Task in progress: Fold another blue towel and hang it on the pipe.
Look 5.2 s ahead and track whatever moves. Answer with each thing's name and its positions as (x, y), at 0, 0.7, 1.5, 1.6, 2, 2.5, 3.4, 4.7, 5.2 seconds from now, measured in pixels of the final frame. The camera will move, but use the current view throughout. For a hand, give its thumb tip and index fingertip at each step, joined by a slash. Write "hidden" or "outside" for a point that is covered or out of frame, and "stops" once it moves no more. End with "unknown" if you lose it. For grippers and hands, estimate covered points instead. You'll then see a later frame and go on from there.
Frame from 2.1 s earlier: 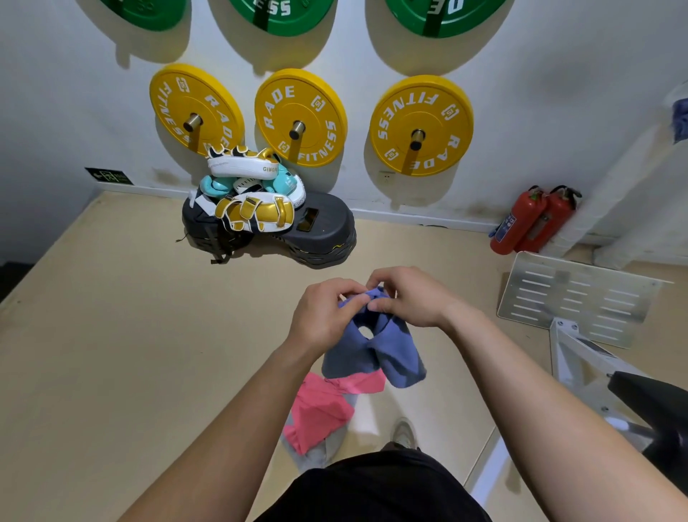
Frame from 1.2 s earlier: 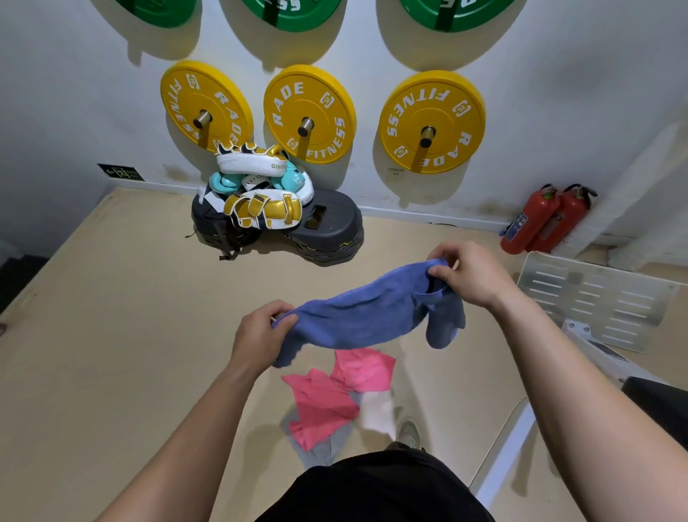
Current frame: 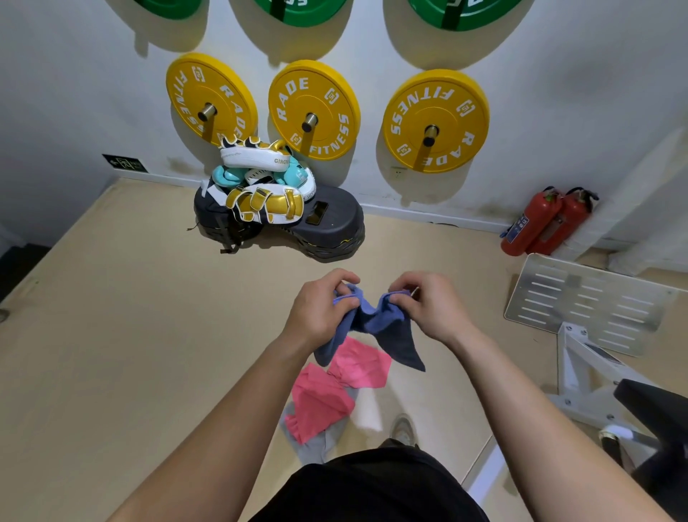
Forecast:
blue towel: (373, 321) (361, 336) (347, 339) (342, 341) (357, 343) (351, 340) (358, 335) (357, 329) (372, 321)
left hand: (352, 297)/(358, 282) (352, 305)/(355, 292) (347, 292)/(350, 290) (349, 297)/(354, 293) (345, 304)/(356, 295) (350, 304)/(350, 301) (343, 307)/(351, 299) (271, 335)/(286, 327) (300, 340)/(299, 331)
right hand: (393, 296)/(387, 293) (374, 300)/(373, 301) (367, 304)/(363, 289) (360, 307)/(358, 294) (358, 304)/(360, 300) (357, 305)/(356, 303) (357, 287)/(353, 288) (441, 279)/(435, 282) (444, 266)/(440, 271)

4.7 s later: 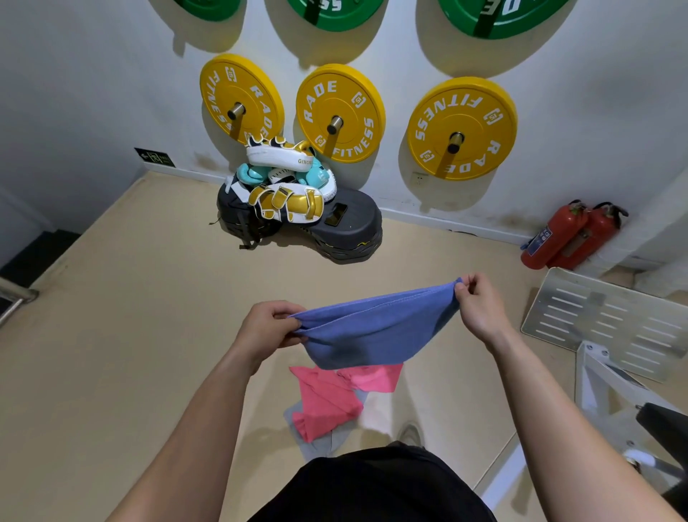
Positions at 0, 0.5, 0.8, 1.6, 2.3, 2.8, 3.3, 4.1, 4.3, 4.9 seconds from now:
blue towel: (376, 328) (392, 321) (372, 320) (357, 337) (356, 327) (356, 343) (355, 339) (345, 344) (340, 352) (331, 347)
left hand: (292, 328)/(307, 321) (320, 335)/(319, 326) (295, 296)/(301, 304) (351, 308)/(349, 314) (344, 318)/(349, 311) (347, 320)/(358, 312) (325, 318)/(329, 324) (312, 317)/(314, 317) (300, 322)/(299, 321) (290, 318)/(290, 316)
right hand: (463, 285)/(457, 287) (467, 272)/(463, 276) (465, 275)/(460, 281) (371, 316)/(371, 318) (358, 325)/(358, 319) (357, 326)/(361, 320) (368, 321)/(366, 319) (360, 329)/(359, 329) (351, 337)/(349, 335) (347, 338)/(343, 336)

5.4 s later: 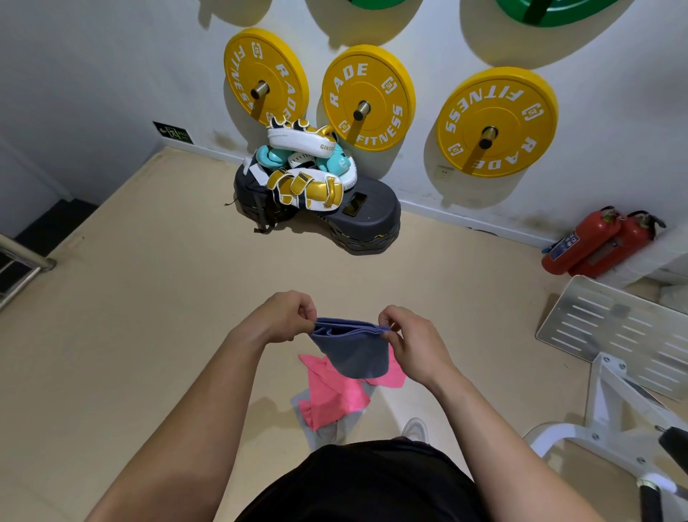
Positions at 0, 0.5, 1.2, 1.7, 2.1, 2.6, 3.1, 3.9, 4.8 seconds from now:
blue towel: (353, 346) (357, 345) (347, 343) (356, 331) (362, 343) (368, 331) (358, 332) (349, 327) (364, 277)
left hand: (303, 325)/(312, 325) (316, 311)/(318, 314) (296, 338)/(303, 335) (311, 317)/(322, 312) (307, 333)/(325, 330) (331, 337)/(340, 318) (340, 290)/(341, 289) (344, 283)/(346, 280) (296, 278)/(296, 281)
right hand: (391, 335)/(388, 333) (379, 329)/(374, 327) (388, 323)/(388, 322) (385, 319)/(385, 317) (403, 317)/(400, 315) (404, 311)/(406, 309) (400, 316)/(391, 293) (345, 291)/(359, 292) (446, 237)/(446, 251)

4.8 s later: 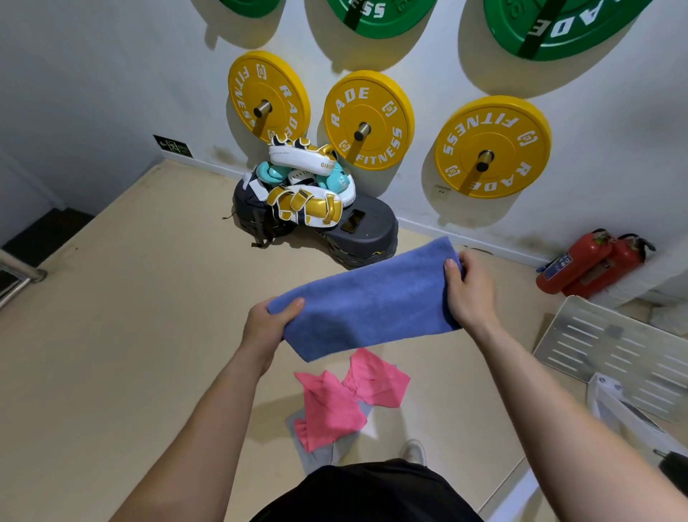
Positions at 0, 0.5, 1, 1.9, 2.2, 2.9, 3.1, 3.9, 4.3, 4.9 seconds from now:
blue towel: (371, 301) (368, 315) (372, 329) (357, 343) (373, 350) (634, 263) outside outside outside outside
left hand: (303, 300)/(302, 303) (287, 290)/(281, 311) (322, 302)/(324, 308) (352, 323)/(355, 325) (359, 335)/(359, 339) (547, 249)/(542, 261) (637, 225)/(626, 238) outside outside outside
right hand: (452, 263)/(452, 277) (450, 284)/(450, 300) (412, 310)/(414, 322) (371, 354)/(348, 338) (373, 372)/(373, 324) (608, 278)/(596, 281) outside outside outside outside

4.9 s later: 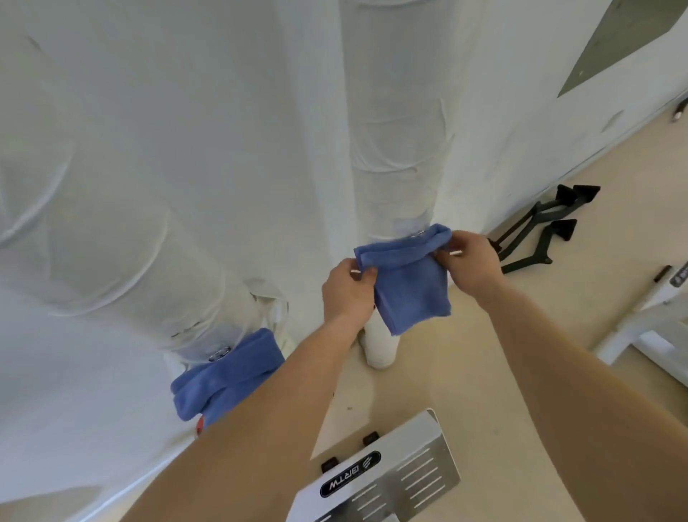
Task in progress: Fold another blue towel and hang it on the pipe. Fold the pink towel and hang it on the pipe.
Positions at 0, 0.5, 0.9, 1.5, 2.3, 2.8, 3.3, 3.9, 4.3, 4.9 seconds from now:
blue towel: (406, 278) (408, 281) (418, 283) (415, 283) (413, 271) (415, 281) (412, 285) (382, 345) stops
left hand: (373, 263)/(373, 273) (374, 275)/(361, 280) (409, 265)/(387, 261) (408, 275)/(391, 267) (406, 285)/(398, 266) (405, 288)/(400, 271) (374, 313)/(368, 278) outside unknown
right hand: (433, 248)/(431, 248) (434, 239)/(436, 240) (436, 240)/(431, 228) (424, 281)/(418, 256) (430, 281)/(431, 244) (438, 275)/(435, 240) (447, 306)/(445, 280) outside unknown

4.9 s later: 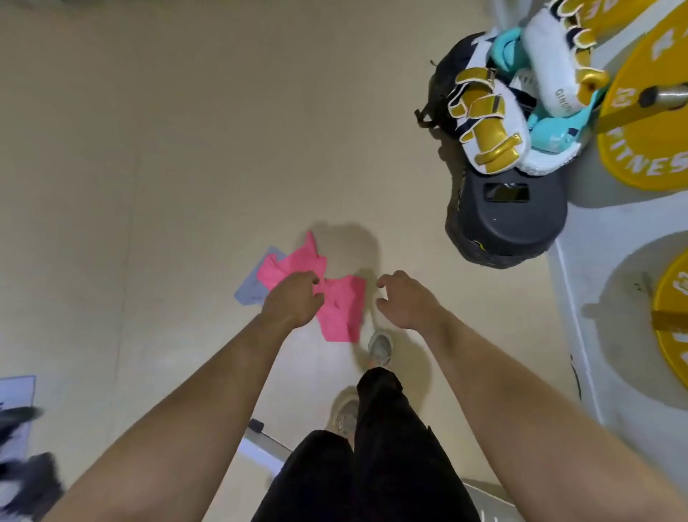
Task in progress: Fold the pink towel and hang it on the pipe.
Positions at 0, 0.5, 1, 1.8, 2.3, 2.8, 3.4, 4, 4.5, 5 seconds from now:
pink towel: (342, 308) (342, 308) (348, 324) (370, 301) (393, 327) (503, 396) (541, 466) outside outside outside
left hand: (319, 293)/(315, 282) (314, 290)/(311, 283) (323, 292)/(319, 290) (334, 252)/(337, 252) (422, 326)/(437, 333) (553, 413)/(576, 425) outside outside outside outside
right hand: (383, 297)/(379, 285) (351, 279)/(351, 271) (348, 287)/(348, 277) (362, 284)/(375, 271) (419, 340)/(422, 350) outside outside outside unknown

